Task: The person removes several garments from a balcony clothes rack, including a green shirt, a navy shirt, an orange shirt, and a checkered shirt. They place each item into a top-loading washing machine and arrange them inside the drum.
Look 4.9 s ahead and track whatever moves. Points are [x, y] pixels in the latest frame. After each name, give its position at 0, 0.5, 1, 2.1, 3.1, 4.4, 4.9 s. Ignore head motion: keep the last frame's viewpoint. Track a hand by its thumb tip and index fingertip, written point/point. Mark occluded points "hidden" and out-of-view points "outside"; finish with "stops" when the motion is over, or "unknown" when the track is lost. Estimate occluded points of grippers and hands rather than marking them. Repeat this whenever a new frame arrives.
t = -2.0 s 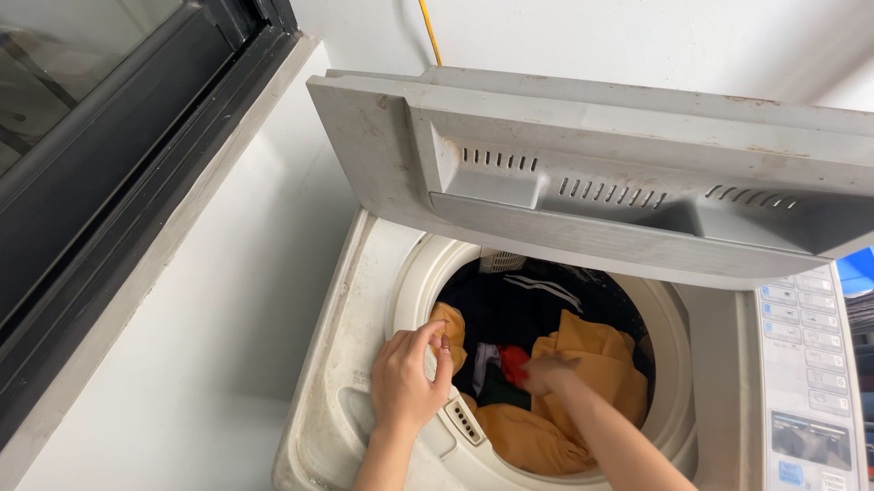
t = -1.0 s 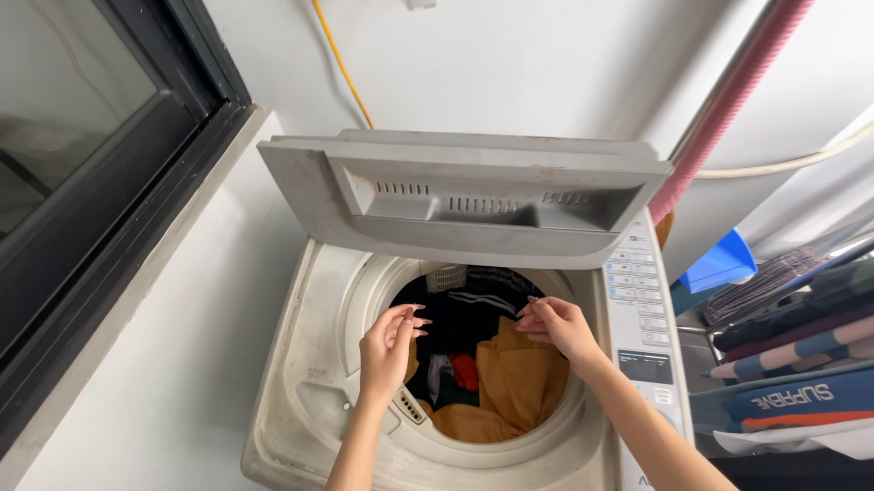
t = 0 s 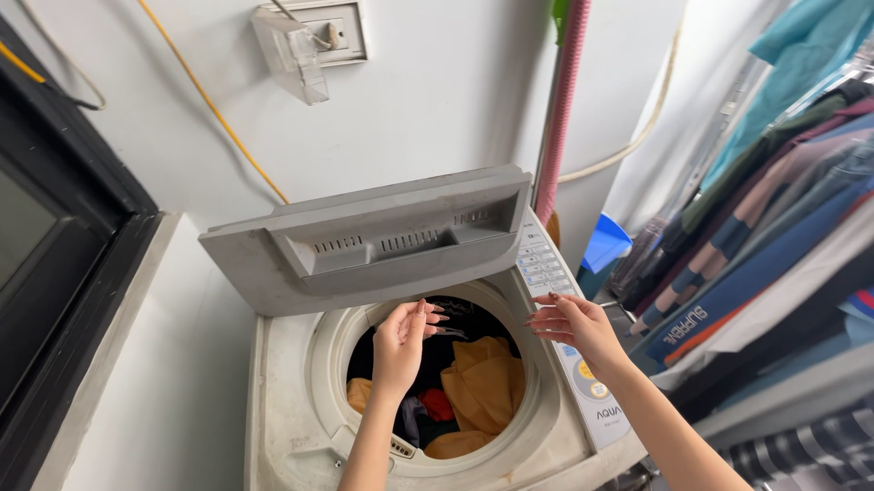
black and white checkered pants: [808, 447] [808, 447] [808, 447] [808, 447] [808, 447] [808, 447] outside
left hand: [423, 306]/[433, 309] [447, 302]/[459, 301] [531, 307]/[543, 308] outside outside outside outside
right hand: [558, 301]/[536, 301] [628, 339]/[606, 340] [739, 385]/[710, 378] outside outside outside outside

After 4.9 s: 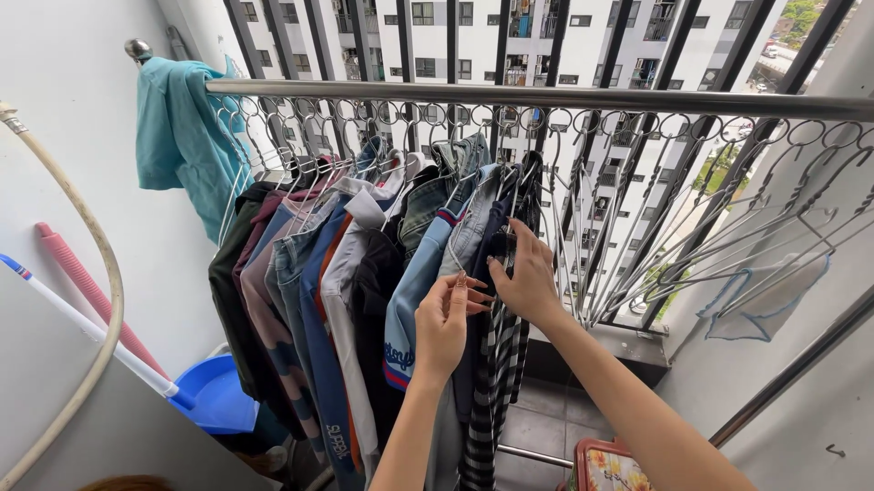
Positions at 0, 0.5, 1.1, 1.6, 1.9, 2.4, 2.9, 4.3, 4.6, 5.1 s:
black and white checkered pants: [503, 341] [499, 344] [503, 356] [509, 374] [512, 391] [507, 394] [504, 413] [556, 410] [558, 412] [544, 427]
left hand: [464, 279]/[481, 285] [442, 290]/[458, 297] [465, 284]/[481, 289] [531, 268]/[534, 263] [533, 265]/[531, 269] [479, 229]/[513, 231] [473, 215]/[507, 209] [573, 368]/[553, 293] [570, 419]/[567, 366] [481, 427]/[456, 429]
right hand: [491, 260]/[509, 219] [476, 265]/[520, 232] [485, 295]/[515, 278] [508, 312]/[527, 311] [508, 329]/[525, 323] [506, 329]/[508, 318] [507, 328]/[513, 310] [616, 328]/[604, 290] [630, 313]/[632, 275] [679, 308]/[686, 271]

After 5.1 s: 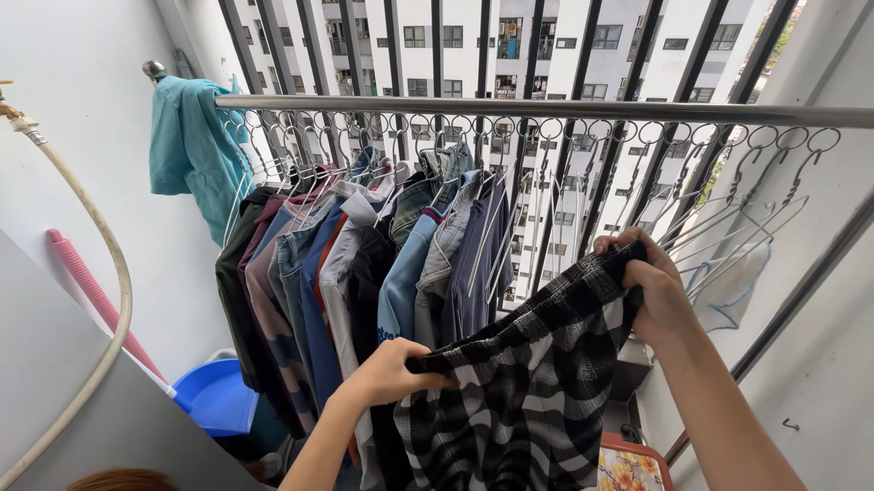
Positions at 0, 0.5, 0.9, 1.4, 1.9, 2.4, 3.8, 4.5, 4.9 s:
black and white checkered pants: [519, 402] [486, 385] [489, 380] [478, 381] [483, 374] [490, 376] [479, 368] [426, 353] [433, 349]
left hand: [456, 386]/[434, 390] [403, 307]/[395, 317] [447, 293]/[434, 290] [500, 299]/[476, 268] [480, 283]/[468, 268] [491, 284]/[483, 275] [473, 288]/[457, 267] [378, 248]/[376, 254] [326, 255]/[328, 300]
right hand: [621, 280]/[623, 247] [614, 305]/[610, 285] [548, 298]/[564, 273] [525, 296]/[506, 276] [532, 298]/[542, 270] [533, 303]/[522, 290] [493, 384]/[493, 300] [470, 411]/[468, 394] [503, 389]/[504, 352]

